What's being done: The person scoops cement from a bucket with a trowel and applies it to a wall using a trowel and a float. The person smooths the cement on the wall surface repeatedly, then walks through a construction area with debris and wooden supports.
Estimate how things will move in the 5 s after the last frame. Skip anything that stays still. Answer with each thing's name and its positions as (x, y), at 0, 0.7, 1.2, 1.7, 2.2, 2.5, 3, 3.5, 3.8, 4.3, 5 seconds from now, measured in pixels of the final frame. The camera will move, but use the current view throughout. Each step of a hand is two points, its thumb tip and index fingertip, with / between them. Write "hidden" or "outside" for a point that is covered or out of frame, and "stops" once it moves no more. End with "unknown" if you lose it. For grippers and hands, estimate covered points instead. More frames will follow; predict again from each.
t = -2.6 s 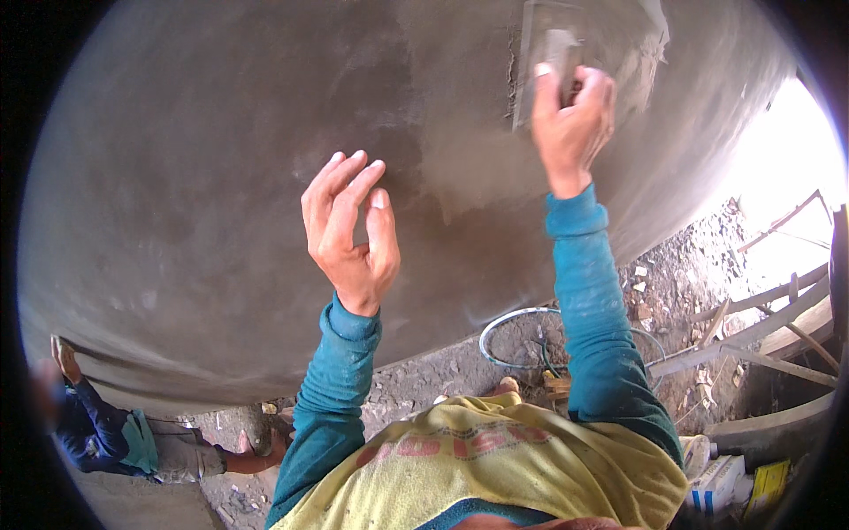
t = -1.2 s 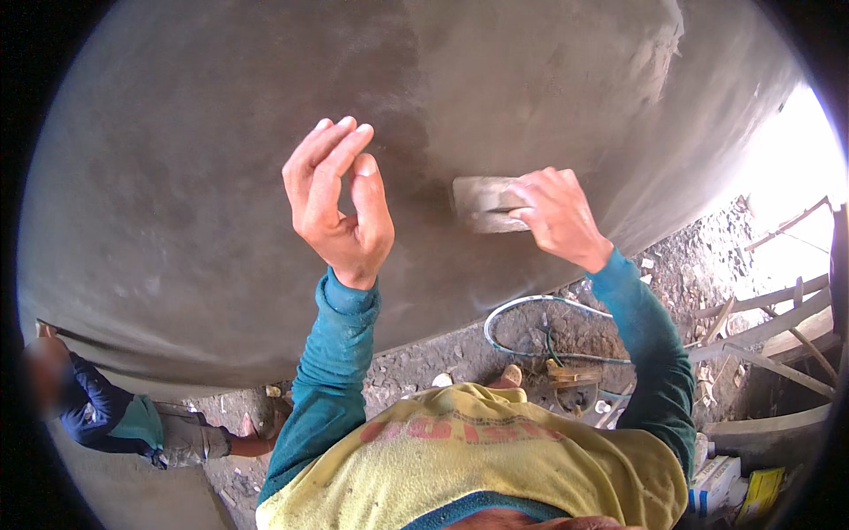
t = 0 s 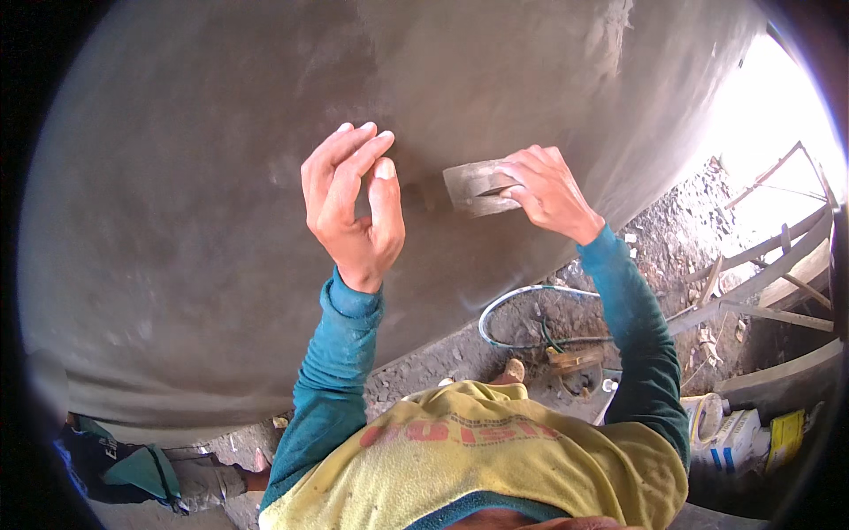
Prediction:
rectangular steel plastering float: (491, 187) (583, 87) (590, 71) (546, 63) (609, 39) (572, 53) (599, 90) (572, 81) (552, 106) (578, 79) (593, 102)
left hand: (378, 164)/(385, 138) (380, 158)/(393, 133) (400, 158)/(416, 139) (408, 151)/(424, 125) (401, 141)/(417, 117) stops
right hand: (512, 191)/(503, 173) (595, 87)/(587, 70) (598, 68)/(595, 58) (538, 68)/(559, 57) (609, 34)/(618, 24) (575, 68)/(587, 47) (605, 91)/(602, 76) (567, 88)/(584, 80) (553, 113)/(565, 98) (578, 89)/(589, 74) (603, 107)/(596, 84)

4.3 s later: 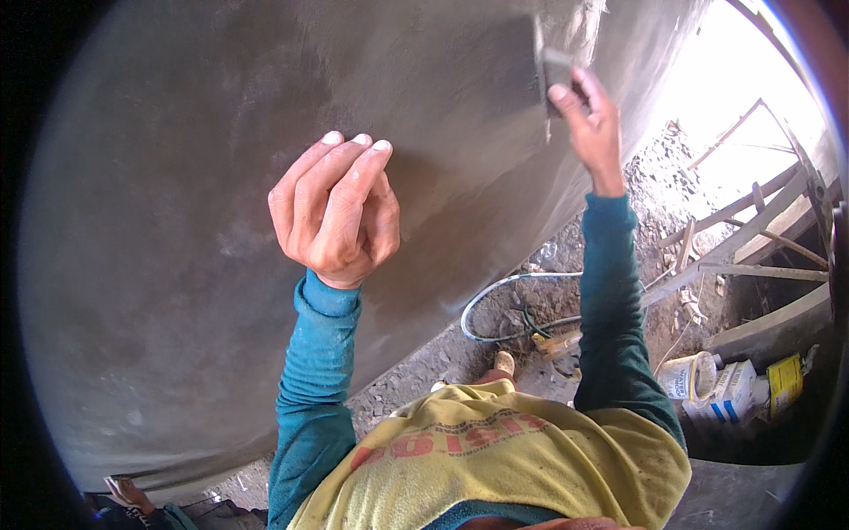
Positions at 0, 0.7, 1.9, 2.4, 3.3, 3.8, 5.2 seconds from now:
rectangular steel plastering float: (549, 76) (568, 100) (549, 19) (427, 14) (539, 3) (534, 33) (580, 33)
right hand: (552, 88)/(560, 68) (581, 106)/(569, 80) (548, 17)/(560, 4) (436, 29)/outside (570, 22)/outside (539, 57)/(548, 26) (597, 30)/(584, 17)

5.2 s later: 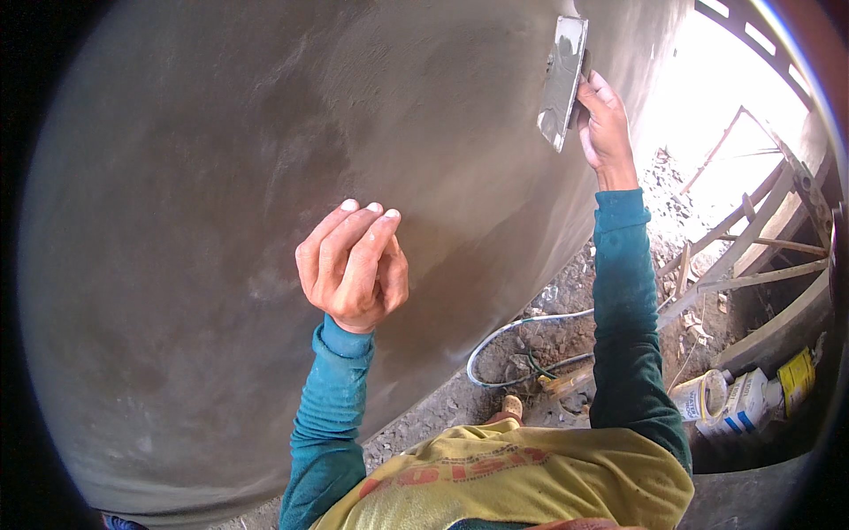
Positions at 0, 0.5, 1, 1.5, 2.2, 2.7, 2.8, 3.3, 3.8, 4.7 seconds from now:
rectangular steel plastering float: (564, 82) (572, 79) (566, 86) (511, 111) (540, 89) (587, 83) (581, 80) (565, 112) (584, 81) (591, 58)
right hand: (578, 77)/(566, 65) (584, 72)/(570, 59) (577, 79)/(572, 70) (516, 122)/(521, 100) (542, 86)/(557, 75) (599, 82)/(598, 74) (594, 77)/(593, 69) (578, 113)/(576, 96) (597, 79)/(589, 67) (605, 57)/(598, 50)

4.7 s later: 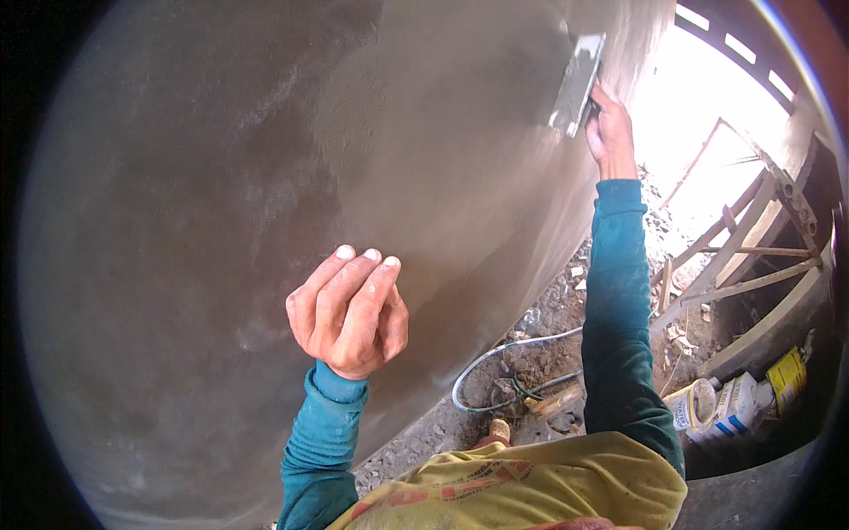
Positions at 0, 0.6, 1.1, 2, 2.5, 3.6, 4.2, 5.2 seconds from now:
rectangular steel plastering float: (578, 85) (459, 213) (516, 82) (437, 99) (551, 106) (432, 55) (433, 101) (505, 219)
left hand: (375, 286)/(389, 263) (371, 280)/(381, 261) (376, 280)/(389, 258) (376, 278)/(390, 257) (377, 279)/(389, 259) (298, 358)/(292, 334) (281, 376)/(283, 341) (296, 344)/(300, 310)
right hand: (594, 84)/(585, 76) (484, 207)/(473, 170) (544, 96)/(528, 64) (462, 118)/(466, 85) (562, 101)/(558, 85) (470, 65)/(455, 24) (464, 69)/(434, 35) (511, 217)/(505, 202)

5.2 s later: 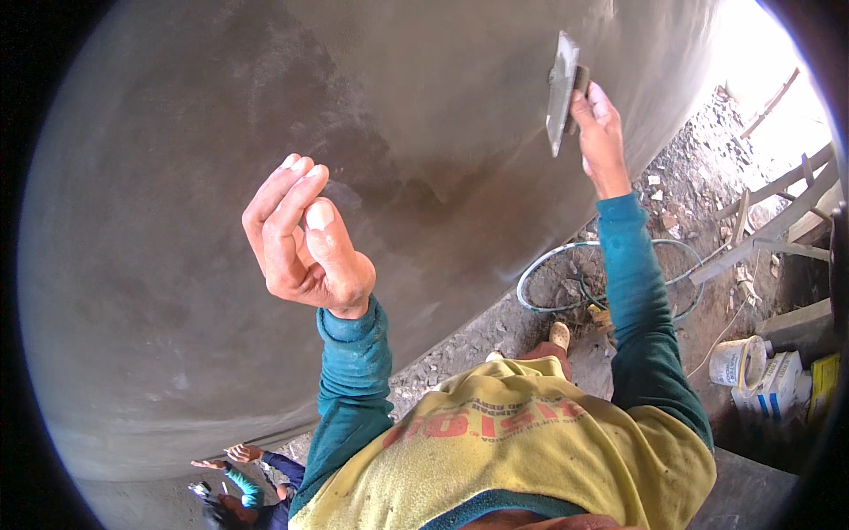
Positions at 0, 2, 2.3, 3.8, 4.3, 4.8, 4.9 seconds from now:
rectangular steel plastering float: (565, 94) (595, 276) (586, 285) (652, 255) (619, 297) (582, 324) (583, 324)
right hand: (571, 91)/(566, 77) (606, 275)/(592, 266) (595, 284)/(580, 275) (669, 257)/(648, 249) (625, 330)/(619, 324) (631, 393)/(627, 377) (627, 379)/(625, 366)

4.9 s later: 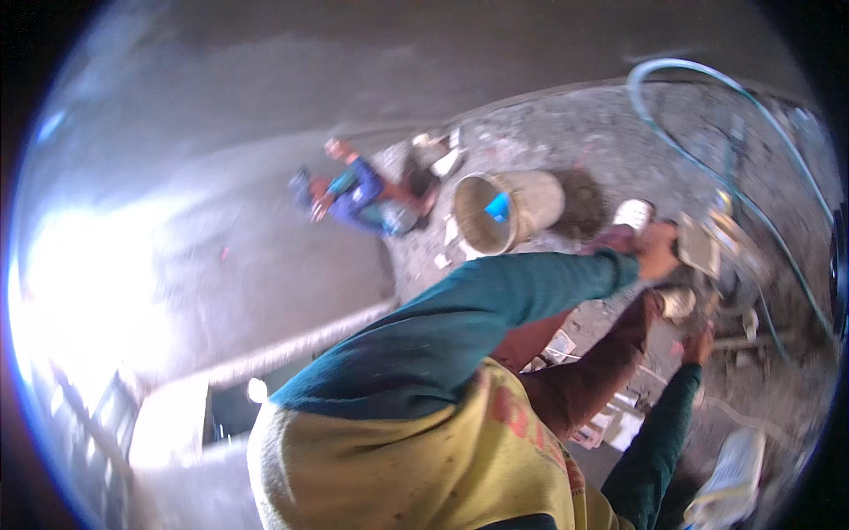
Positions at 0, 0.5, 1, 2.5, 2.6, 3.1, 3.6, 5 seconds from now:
rectangular steel plastering float: (696, 246) (705, 269) (705, 281) (723, 271) (728, 274) (727, 279) (717, 276) (725, 278)
pointed trowel with wooden handle: (703, 307) (717, 288) (716, 324) (667, 344) (672, 352) (705, 324) (712, 310) (710, 308)
left hand: (690, 263)/(689, 245) (693, 281)/(696, 268) (692, 281)/(695, 276) (714, 278)/(716, 268) (719, 277)/(721, 268) (711, 279)/(717, 274) (705, 273)/(711, 270) (715, 274)/(716, 271)
right hand: (691, 333)/(704, 320) (710, 302)/(705, 303) (696, 345)/(692, 336) (667, 375)/(646, 362) (661, 382)/(645, 370) (670, 352)/(684, 354) (686, 321)/(689, 324) (689, 321)/(693, 322)

